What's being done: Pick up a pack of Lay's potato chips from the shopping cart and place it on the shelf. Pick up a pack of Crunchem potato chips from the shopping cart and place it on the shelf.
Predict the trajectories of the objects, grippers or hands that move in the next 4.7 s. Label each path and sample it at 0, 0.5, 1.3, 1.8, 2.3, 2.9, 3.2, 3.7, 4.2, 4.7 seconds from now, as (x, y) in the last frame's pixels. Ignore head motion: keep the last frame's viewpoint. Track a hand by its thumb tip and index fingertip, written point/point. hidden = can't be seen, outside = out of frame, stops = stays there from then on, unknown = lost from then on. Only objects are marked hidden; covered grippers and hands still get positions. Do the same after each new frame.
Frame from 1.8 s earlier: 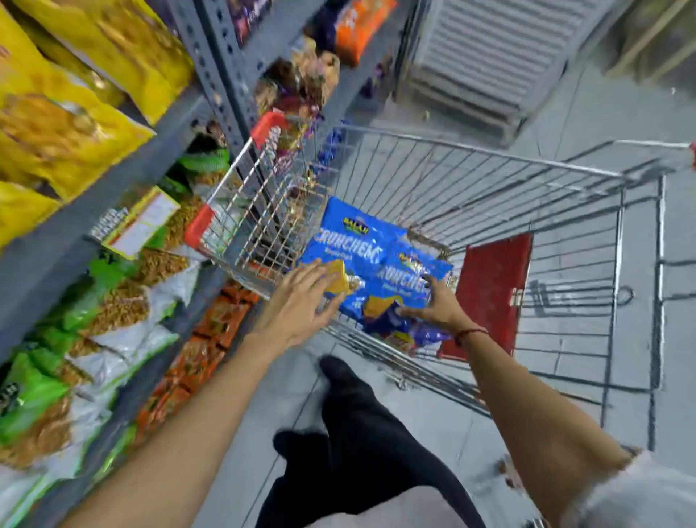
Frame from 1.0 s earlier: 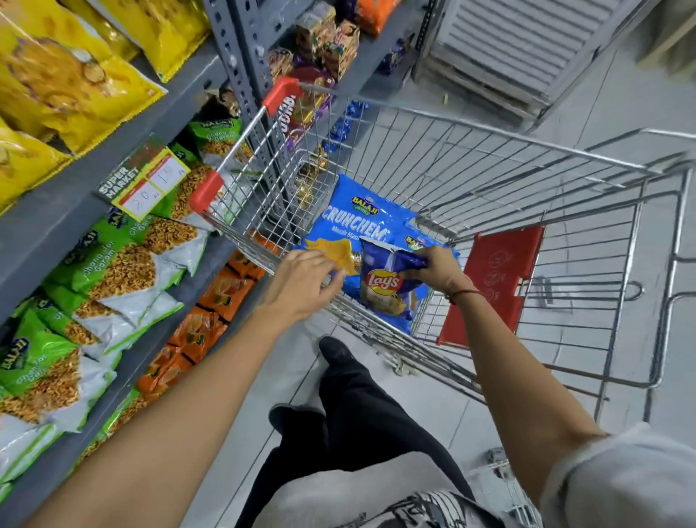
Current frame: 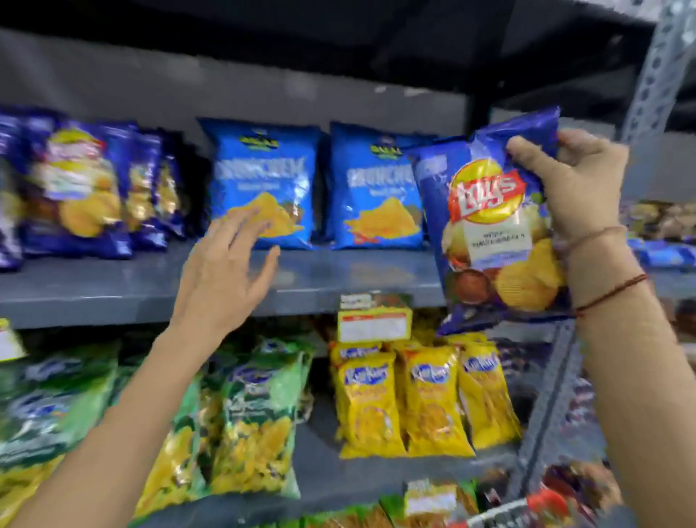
dark blue Lay's chips pack: (495, 223) (188, 163) (94, 208) (90, 204) stops
blue Balaji Crunchem chips pack: outside outside outside outside outside outside outside outside (668, 470) (557, 204)
left hand: (274, 247)/(265, 226) (74, 291)/(44, 276) (60, 308)/(29, 283) (176, 287)/(160, 263) (464, 465)/(459, 444) outside outside outside (627, 497)/(624, 454) (524, 245)/(503, 208)
right hand: (508, 138)/(522, 136) (196, 85)/(204, 96) (108, 138)/(136, 156) (244, 196)/(247, 202) (545, 492)/(547, 497) outside outside outside (677, 507)/outside (575, 220)/(589, 201)

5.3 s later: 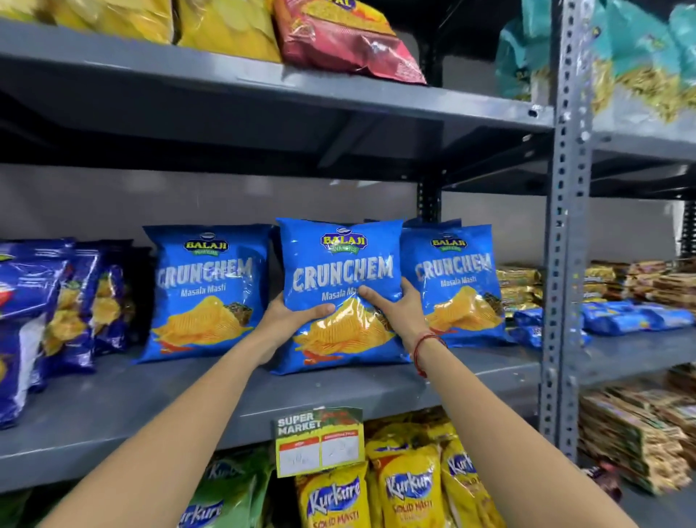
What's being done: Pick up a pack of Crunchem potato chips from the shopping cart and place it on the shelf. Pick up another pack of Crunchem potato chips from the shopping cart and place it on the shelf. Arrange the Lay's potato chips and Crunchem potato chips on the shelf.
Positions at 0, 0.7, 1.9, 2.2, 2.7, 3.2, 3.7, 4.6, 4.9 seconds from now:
dark blue Lay's chips pack: (20, 332) (20, 332) (20, 332) (20, 332) (20, 332) (20, 332) (20, 332) (20, 332) (1, 330)
blue Balaji Crunchem chips pack: hidden hidden outside outside outside (498, 384) (228, 271) (201, 297) (205, 299)
left hand: (336, 309)/(320, 292) (421, 393)/(413, 366) outside outside outside (474, 442)/(439, 373) (202, 315)/(186, 276) (141, 331)/(95, 284) outside
right hand: (360, 293)/(372, 282) (474, 387)/(486, 377) outside outside outside (519, 413)/(537, 400) (229, 277)/(277, 259) (191, 281)/(260, 246) (8, 319)/(76, 306)

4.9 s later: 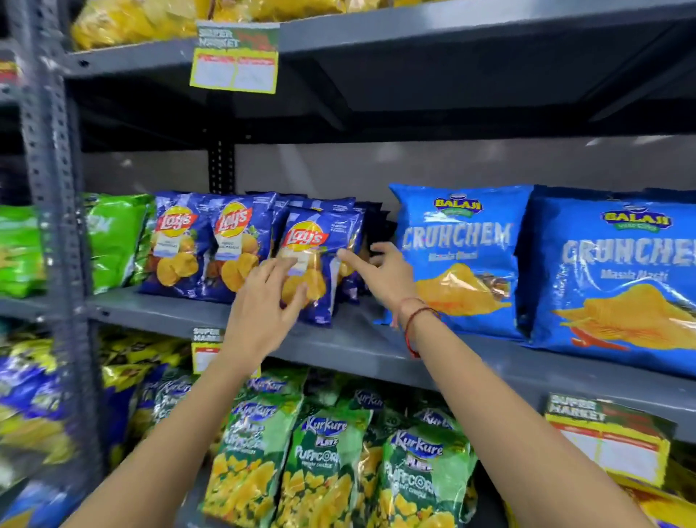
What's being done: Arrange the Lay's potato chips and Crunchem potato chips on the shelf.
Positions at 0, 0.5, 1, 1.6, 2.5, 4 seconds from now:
left hand: (304, 282)/(296, 260) (262, 308)/(257, 327) (249, 294)/(226, 286) (256, 285)/(217, 236) (270, 243)/(239, 210) (599, 267)/(570, 229)
right hand: (339, 251)/(365, 250) (289, 283)/(323, 268) (301, 281)/(330, 263) (303, 286)/(333, 265) (343, 265)/(370, 246) (678, 241)/outside

